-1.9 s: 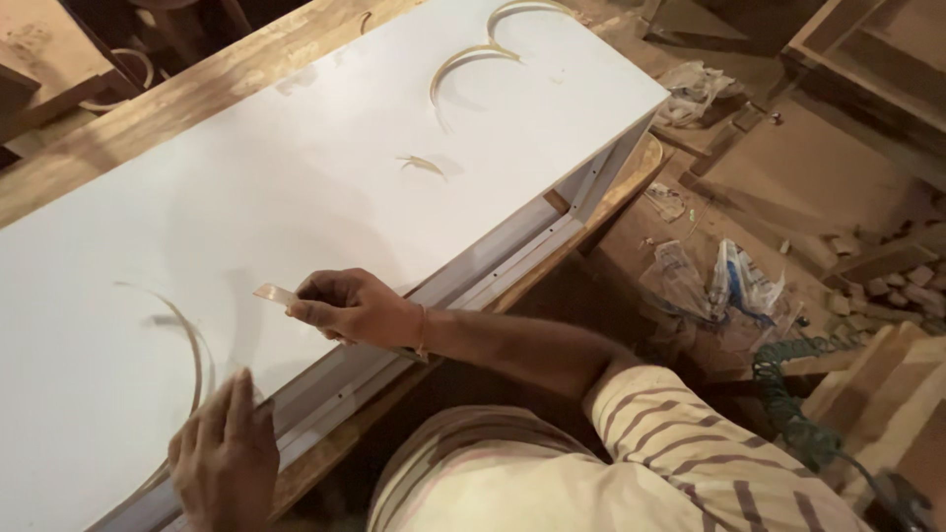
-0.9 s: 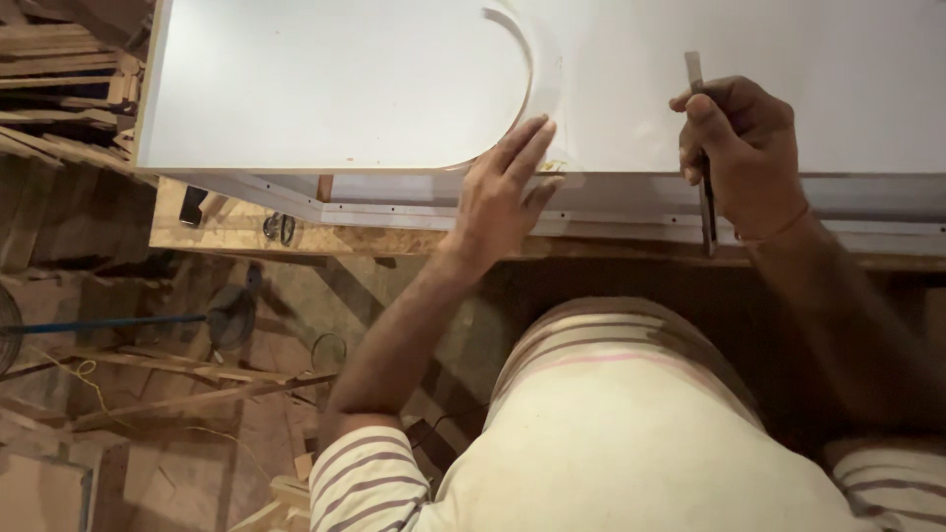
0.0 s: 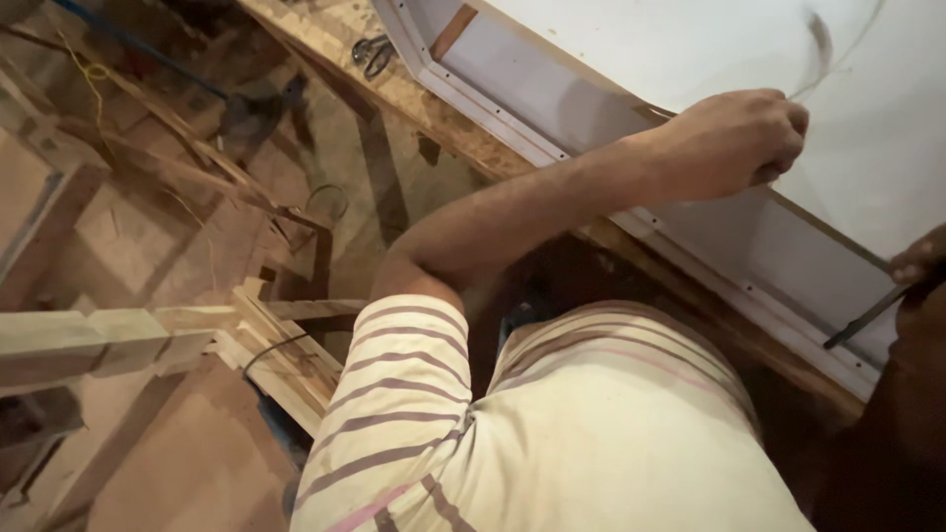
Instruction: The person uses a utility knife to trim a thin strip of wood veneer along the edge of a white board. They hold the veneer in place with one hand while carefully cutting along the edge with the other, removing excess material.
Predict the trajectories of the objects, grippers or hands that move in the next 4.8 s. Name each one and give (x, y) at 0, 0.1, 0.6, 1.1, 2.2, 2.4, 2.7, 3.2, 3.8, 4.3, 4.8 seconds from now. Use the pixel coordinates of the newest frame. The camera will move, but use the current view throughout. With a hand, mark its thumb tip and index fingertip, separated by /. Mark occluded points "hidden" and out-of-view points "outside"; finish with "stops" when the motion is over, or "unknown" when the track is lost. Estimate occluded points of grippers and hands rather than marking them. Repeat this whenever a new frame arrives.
utility knife: (896, 294) (899, 293) (887, 297) (871, 303) (938, 258) outside outside outside outside outside outside
long curled veneer strip: (791, 100) (795, 102) (796, 99) (799, 89) (770, 89) (773, 88) (772, 87) (840, 127) (826, 114) stops
left hand: (778, 165)/(767, 172) (779, 162)/(775, 162) (791, 159)/(788, 148) (798, 157)/(799, 143) (730, 188)/(719, 177) (726, 187)/(722, 177) (740, 175)/(745, 166) (762, 149)/(848, 52) (766, 139)/(846, 61) stops

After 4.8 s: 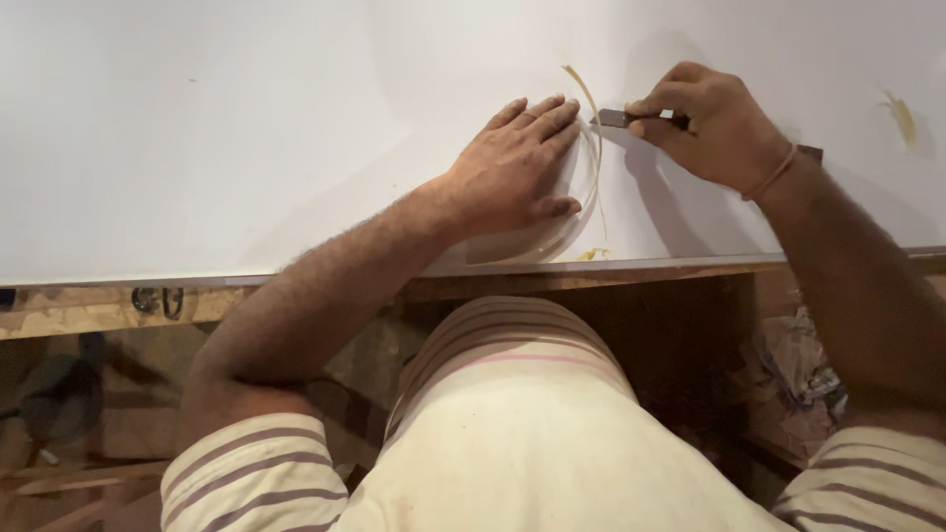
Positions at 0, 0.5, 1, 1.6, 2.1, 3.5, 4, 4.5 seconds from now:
utility knife: (698, 133) (697, 129) (713, 120) (711, 102) (684, 96) (671, 118) (668, 111) (669, 123)
long curled veneer strip: (597, 174) (597, 167) (561, 163) (544, 144) (558, 168) (545, 176) (543, 175) (548, 182)
left hand: (574, 210)/(575, 120) (573, 195)/(573, 119) (547, 122)/(543, 95) (538, 116)/(558, 51) (585, 122)/(586, 111) (576, 140)/(571, 134) (570, 124)/(564, 120) (573, 135)/(566, 128)
right hand: (630, 133)/(632, 117) (630, 131)/(629, 116) (635, 136)/(626, 125) (631, 133)/(621, 120) (633, 117)/(617, 95) (631, 130)/(627, 121) (626, 120)/(626, 110) (629, 130)/(627, 122)

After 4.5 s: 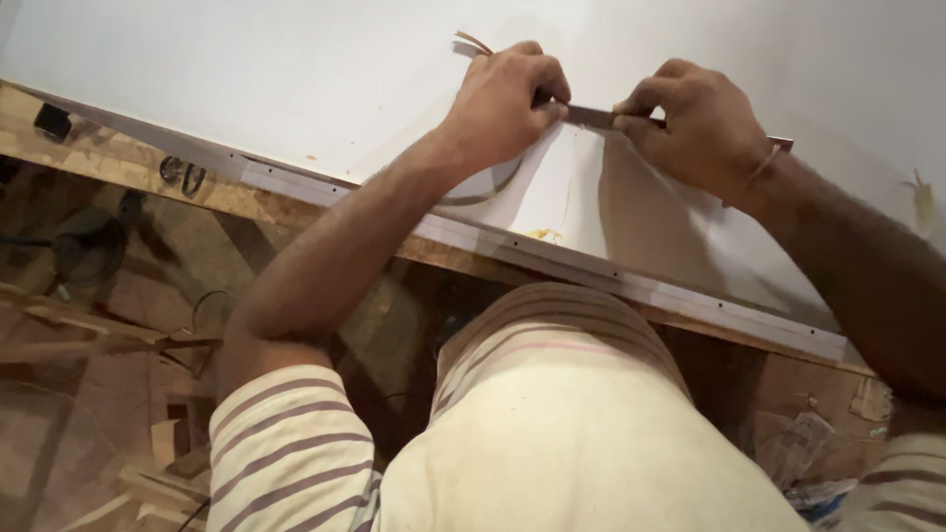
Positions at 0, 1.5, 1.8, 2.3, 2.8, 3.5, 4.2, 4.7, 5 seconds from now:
utility knife: (662, 127) (658, 132) (656, 119) (656, 122) (656, 146) (655, 150) (659, 176) (659, 178) (661, 186)
left hand: (562, 110)/(558, 102) (554, 115)/(547, 107) (558, 101)/(552, 95) (558, 103)/(550, 99) (556, 127)/(551, 116) (562, 122)/(554, 112) (562, 149)/(554, 140) (562, 152)/(553, 144) (562, 151)/(553, 148)
right hand: (622, 123)/(625, 116) (615, 128)/(618, 120) (613, 114)/(616, 106) (610, 118)/(617, 112) (614, 143)/(618, 136) (616, 141)/(618, 136) (611, 169)/(617, 159) (615, 172)/(623, 163) (619, 178)/(624, 167)

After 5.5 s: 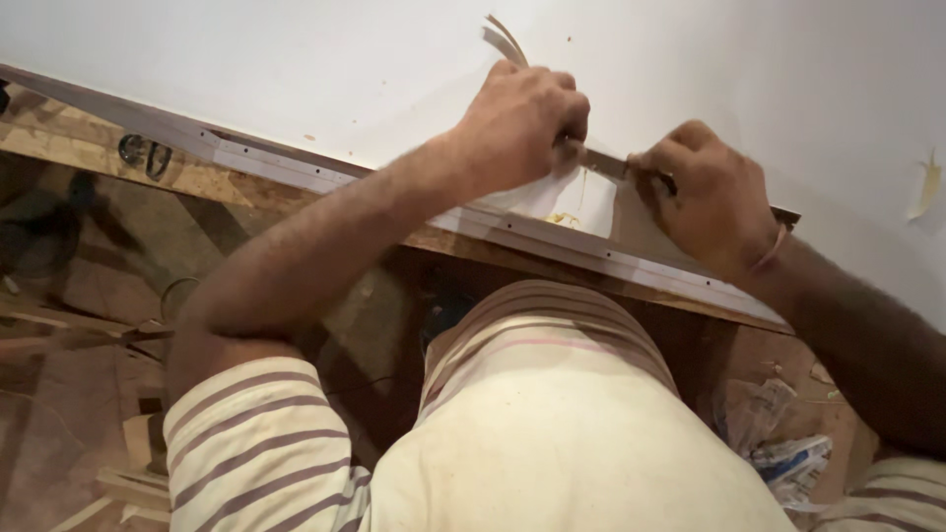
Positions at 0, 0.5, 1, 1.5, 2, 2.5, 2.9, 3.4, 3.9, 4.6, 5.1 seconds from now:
utility knife: (677, 183) (680, 174) (685, 180) (684, 186) (688, 193) (683, 145) (686, 127) (688, 156) (693, 162) (678, 199) (666, 227)
long curled veneer strip: (532, 145) (531, 138) (537, 138) (536, 141) (540, 148) (531, 127) (530, 124) (537, 137) (541, 131) (542, 141) (543, 156)
left hand: (575, 148)/(566, 140) (572, 143)/(564, 132) (581, 148)/(572, 135) (581, 150)/(572, 138) (583, 150)/(573, 143) (579, 108)/(567, 101) (576, 98)/(563, 89) (579, 111)/(569, 98) (585, 116)/(577, 106) (577, 115)/(574, 125) (576, 133)/(569, 137)
right hand: (632, 175)/(638, 164) (639, 165)/(644, 158) (648, 170)/(647, 160) (646, 178)/(648, 165) (649, 181)/(653, 170) (644, 138)/(649, 127) (642, 117)/(647, 119) (649, 136)/(650, 135) (654, 149)/(657, 141) (639, 188)/(645, 179) (634, 209)/(644, 199)

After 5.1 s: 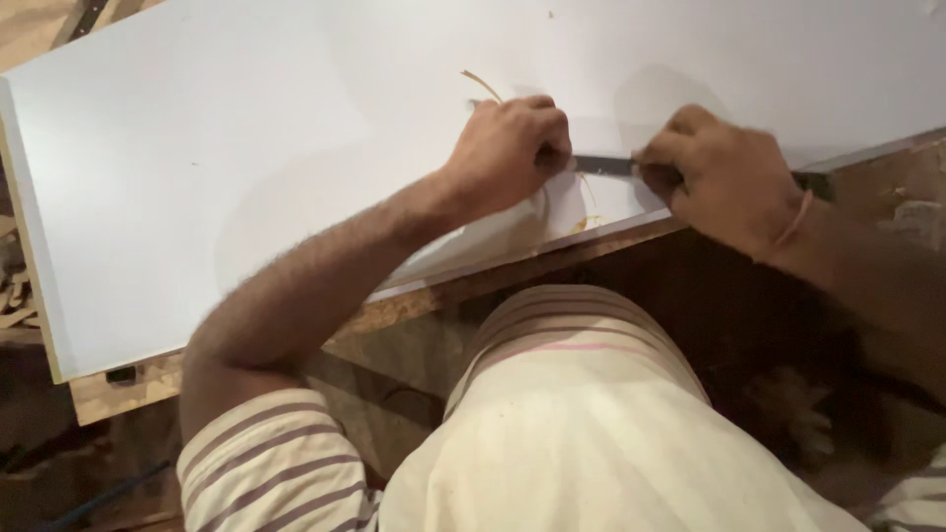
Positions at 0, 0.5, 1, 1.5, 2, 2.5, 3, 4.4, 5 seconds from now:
utility knife: (687, 173) (685, 165) (691, 190) (691, 186) (696, 214) (691, 209) (686, 241) (688, 219) (698, 227)
long curled veneer strip: (540, 180) (537, 174) (548, 189) (546, 186) (556, 195) (558, 181) (557, 200) (556, 190) (559, 192)
left hand: (555, 146)/(552, 152) (558, 147)/(554, 151) (561, 155)/(555, 161) (566, 164)/(561, 167) (571, 170)/(568, 171) (578, 172)/(570, 172) (576, 182)/(569, 184) (578, 170)/(573, 168) (583, 186)/(577, 183)
right hand: (648, 174)/(650, 160) (643, 170)/(649, 159) (645, 186)/(650, 172) (652, 195)/(655, 178) (651, 208)/(659, 190) (652, 208)/(661, 195) (647, 218)/(656, 205) (645, 208)/(665, 196) (653, 218)/(668, 203)

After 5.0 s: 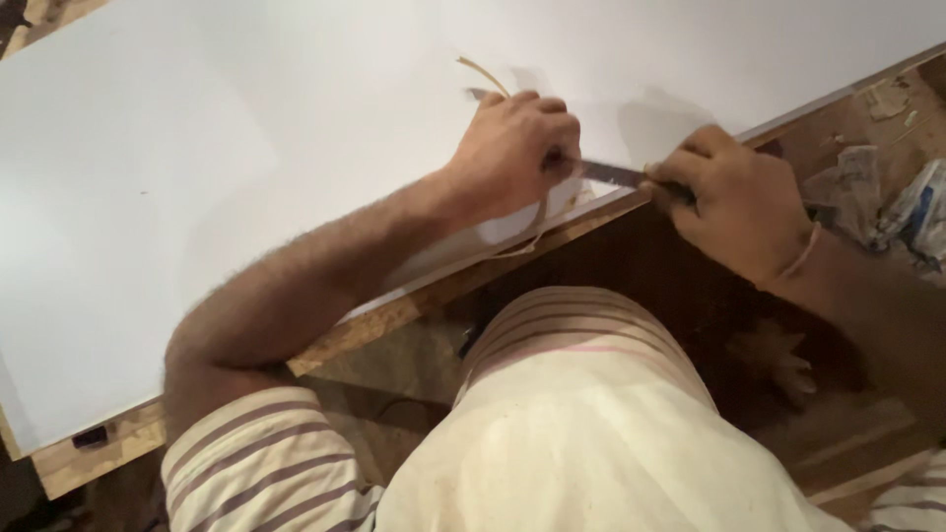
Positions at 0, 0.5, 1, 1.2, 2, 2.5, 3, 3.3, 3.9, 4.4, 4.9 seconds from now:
utility knife: (689, 191) (692, 179) (688, 182) (686, 176) (705, 170) (714, 175) (696, 188) (667, 180) (672, 210) (672, 204) (674, 238)
long curled veneer strip: (544, 174) (544, 170) (542, 166) (536, 169) (505, 138) (520, 183) (505, 184) (521, 173) (528, 174) (528, 169) (519, 177)
left hand: (568, 165)/(562, 162) (567, 155)/(565, 158) (573, 159)/(565, 160) (569, 165)/(564, 161) (520, 88)/(506, 78) (554, 265)/(564, 164) (539, 277)/(554, 192) (555, 151)/(564, 117) (566, 160)/(567, 155) (572, 164)/(570, 162) (574, 171)/(569, 172)
right hand: (643, 188)/(655, 171) (647, 186)/(660, 169) (651, 185)/(663, 168) (647, 188)/(662, 170) (679, 172)/(688, 155) (685, 170)/(700, 162) (667, 183)/(681, 171) (639, 174)/(654, 162) (637, 197)/(650, 182) (640, 204)/(653, 197) (640, 217)/(654, 205)

